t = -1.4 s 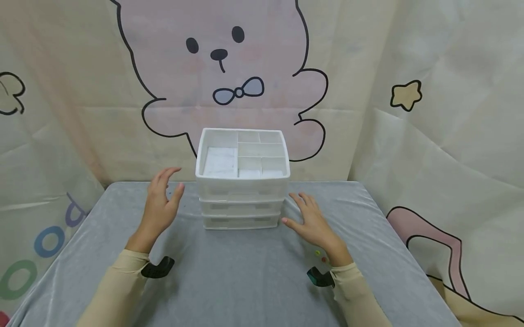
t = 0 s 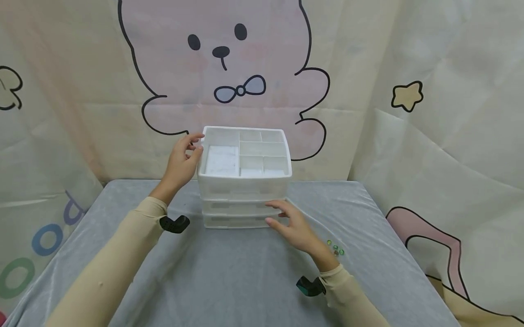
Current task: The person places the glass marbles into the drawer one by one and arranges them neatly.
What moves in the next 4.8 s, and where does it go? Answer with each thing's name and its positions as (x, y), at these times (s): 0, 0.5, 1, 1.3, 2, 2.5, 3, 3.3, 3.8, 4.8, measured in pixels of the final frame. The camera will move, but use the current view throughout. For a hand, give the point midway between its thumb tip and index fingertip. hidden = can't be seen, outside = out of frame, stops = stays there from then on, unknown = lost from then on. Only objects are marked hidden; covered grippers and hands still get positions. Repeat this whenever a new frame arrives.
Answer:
right hand: (269, 213) (260, 214) (254, 213) (256, 213) (251, 214) (246, 210) (246, 204) (246, 199) (247, 193) (249, 193)

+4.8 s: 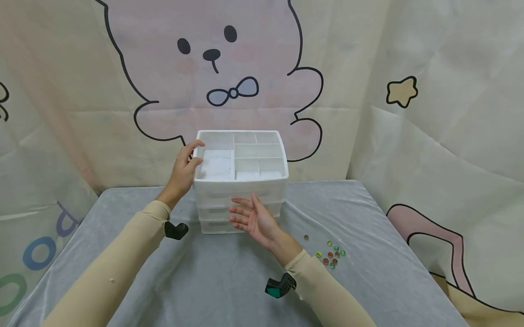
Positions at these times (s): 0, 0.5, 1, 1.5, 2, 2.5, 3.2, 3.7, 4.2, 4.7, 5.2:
clear plastic drawer: (239, 212) (239, 213) (239, 213) (239, 214) (239, 214) (239, 216) (239, 219) (238, 222) (239, 225) stops
right hand: (245, 197) (245, 199) (245, 202) (246, 205) (245, 209) (244, 215) (245, 223) (242, 233) (242, 239) stops

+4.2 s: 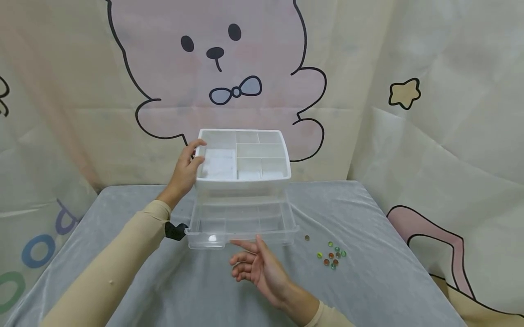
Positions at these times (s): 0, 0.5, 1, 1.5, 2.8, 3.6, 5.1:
right hand: (245, 239) (246, 242) (246, 242) (245, 256) (276, 253) (301, 234) (311, 239)

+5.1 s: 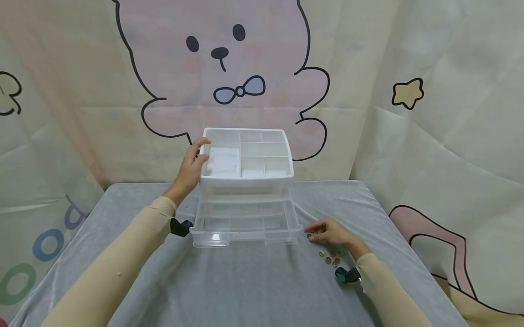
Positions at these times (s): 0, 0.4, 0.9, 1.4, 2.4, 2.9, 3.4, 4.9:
brown glass marble: (309, 235) (309, 235) (309, 235) (311, 233) (314, 216) (310, 210) (307, 205) (292, 207)
right hand: (312, 237) (313, 238) (313, 239) (313, 234) (318, 218) (314, 212) (312, 209) (296, 210)

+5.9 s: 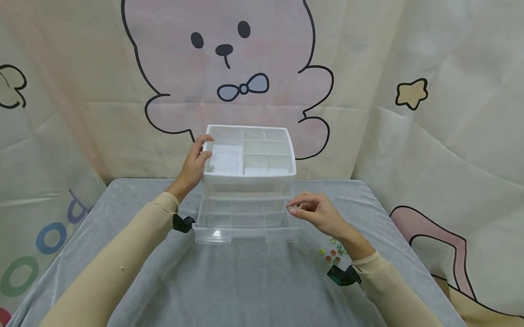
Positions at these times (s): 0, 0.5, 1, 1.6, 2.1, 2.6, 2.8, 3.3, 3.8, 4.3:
right hand: (293, 211) (297, 207) (310, 203) (321, 210) (326, 218) (329, 226) (333, 228) (339, 237) (340, 241) (337, 243)

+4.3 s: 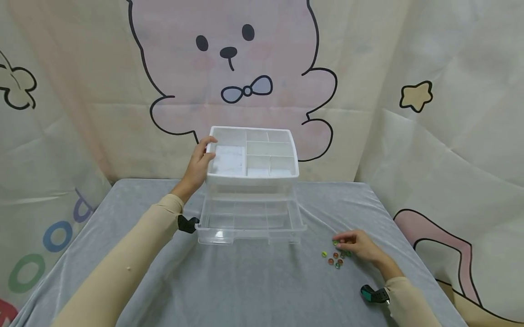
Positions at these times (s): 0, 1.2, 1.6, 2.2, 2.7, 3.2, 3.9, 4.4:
green glass marble: (336, 243) (336, 242) (336, 242) (338, 240) (340, 236) (339, 227) (331, 224) (326, 221)
right hand: (339, 245) (339, 243) (339, 242) (341, 241) (344, 237) (342, 229) (334, 228) (331, 225)

